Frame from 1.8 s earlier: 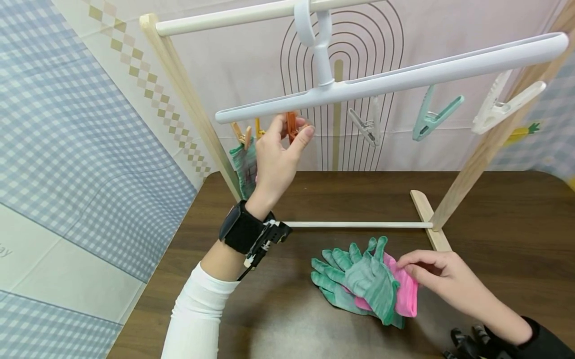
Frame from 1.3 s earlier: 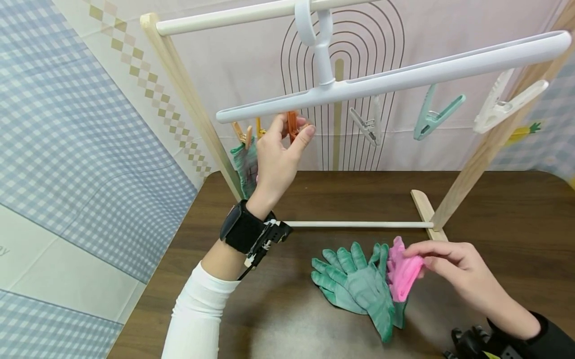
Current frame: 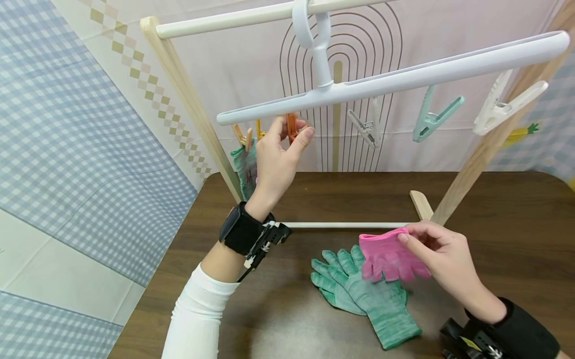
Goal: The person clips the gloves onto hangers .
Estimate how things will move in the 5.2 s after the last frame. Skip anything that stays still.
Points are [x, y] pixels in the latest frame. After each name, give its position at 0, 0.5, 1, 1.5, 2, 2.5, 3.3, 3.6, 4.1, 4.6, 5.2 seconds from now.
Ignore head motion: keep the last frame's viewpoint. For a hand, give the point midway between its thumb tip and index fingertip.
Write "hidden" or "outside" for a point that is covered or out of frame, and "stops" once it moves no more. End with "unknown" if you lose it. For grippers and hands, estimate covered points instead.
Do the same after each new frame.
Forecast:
pink knit glove: [388, 255] [387, 252] [382, 247] [374, 242] [363, 234] [355, 226] [346, 215] [340, 211] [334, 206] [330, 201] [326, 196]
right hand: [403, 237] [400, 230] [392, 224] [383, 216] [374, 204] [367, 197] [358, 184] [352, 180] [344, 174] [340, 170] [337, 162]

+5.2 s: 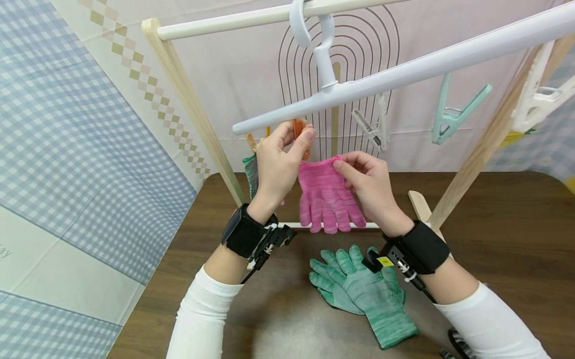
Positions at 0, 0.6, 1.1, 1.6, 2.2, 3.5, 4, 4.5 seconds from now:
pink knit glove: [326, 195] [322, 189] [319, 185] [317, 185] [316, 185] [309, 185] [308, 184] [299, 181]
right hand: [337, 162] [333, 158] [328, 155] [324, 153] [327, 154] [327, 155] [329, 157] [336, 164]

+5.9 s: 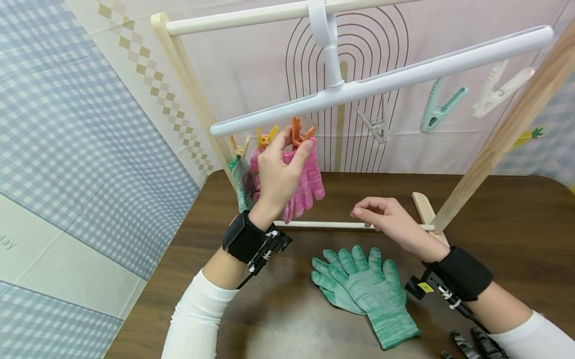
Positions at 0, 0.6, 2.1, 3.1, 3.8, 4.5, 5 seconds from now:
right hand: [357, 213] [362, 238] [379, 274] [380, 286] [384, 291] stops

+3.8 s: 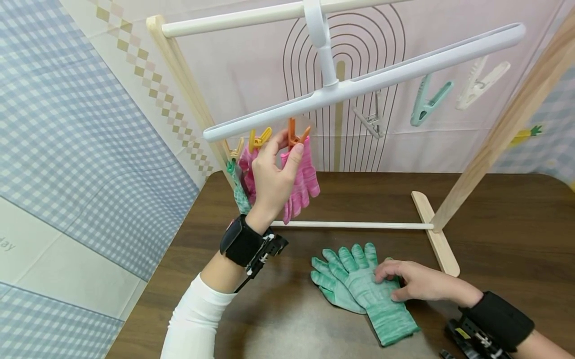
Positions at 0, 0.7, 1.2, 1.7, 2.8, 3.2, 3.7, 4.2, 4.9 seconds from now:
left hand: [299, 138] [296, 139] [295, 139] [291, 139] [294, 140] [297, 144] [300, 150] [301, 155] [311, 161]

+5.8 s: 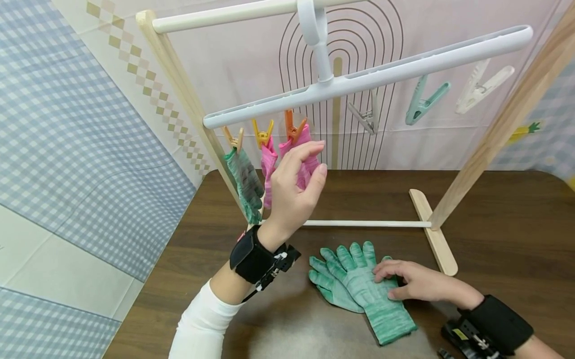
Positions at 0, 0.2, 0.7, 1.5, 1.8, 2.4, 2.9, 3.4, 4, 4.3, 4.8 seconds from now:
left hand: [325, 156] [327, 154] [335, 145] [340, 128] [342, 128] [352, 123] [354, 117] [359, 111] [365, 112] [367, 117] [362, 126]

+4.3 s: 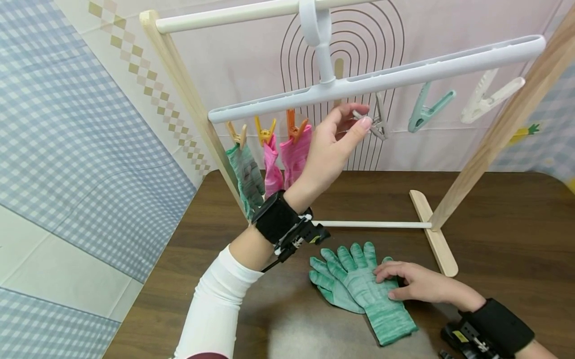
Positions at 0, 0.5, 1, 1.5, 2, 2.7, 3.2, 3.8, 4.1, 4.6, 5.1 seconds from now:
white hanger with clips: [327, 91] [321, 93] [312, 93] [305, 92] [301, 90] [300, 92] [299, 94] stops
left hand: [369, 116] [364, 126] [356, 132] [343, 133] [335, 136] [337, 137] [334, 139] stops
right hand: [383, 288] [383, 287] [383, 287] [383, 287] [383, 286] [385, 287] [383, 288] [383, 292] [383, 295] [389, 299] [396, 303]

